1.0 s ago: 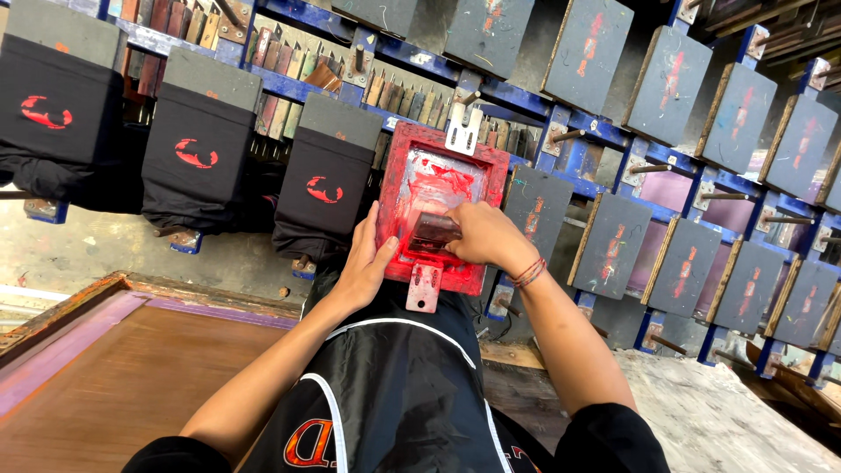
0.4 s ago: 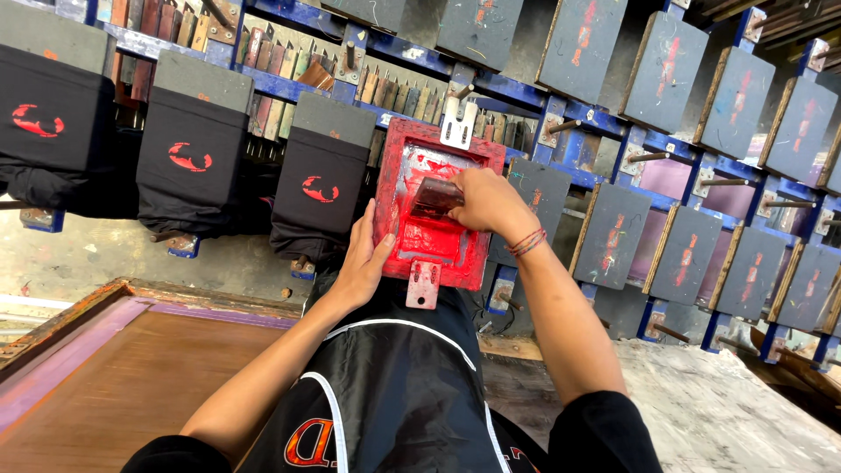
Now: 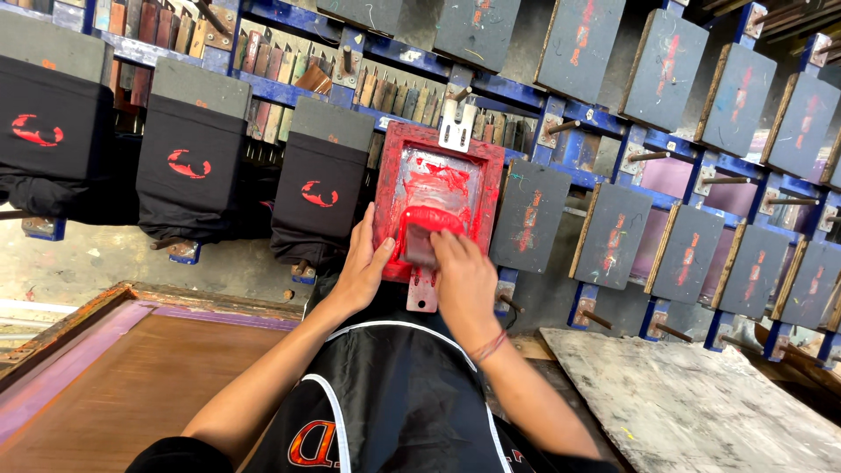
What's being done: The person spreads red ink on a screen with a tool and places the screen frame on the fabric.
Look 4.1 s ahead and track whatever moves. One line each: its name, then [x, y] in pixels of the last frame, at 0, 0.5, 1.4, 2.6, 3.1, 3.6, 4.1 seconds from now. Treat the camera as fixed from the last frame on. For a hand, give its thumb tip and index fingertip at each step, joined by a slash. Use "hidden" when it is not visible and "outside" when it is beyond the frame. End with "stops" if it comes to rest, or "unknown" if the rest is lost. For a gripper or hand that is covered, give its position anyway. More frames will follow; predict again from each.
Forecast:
red screen printing frame: [438, 204] [435, 204] [436, 206] [433, 207] [436, 208] [436, 209] [368, 243]
small ink-stained squeegee: [426, 244] [426, 238] [431, 249] [441, 171] [442, 149] [446, 161] [348, 176]
left hand: [391, 239]/[371, 202] [389, 240]/[370, 203] [390, 240]/[370, 204] [387, 236]/[371, 203] [393, 227]/[374, 198] [377, 203]/[382, 201] [287, 271]/[302, 264]
right hand: [447, 265]/[431, 235] [448, 261]/[432, 228] [450, 265]/[435, 244] [456, 190]/[454, 176] [453, 170]/[451, 127] [497, 221]/[483, 209] [444, 217]/[434, 200]

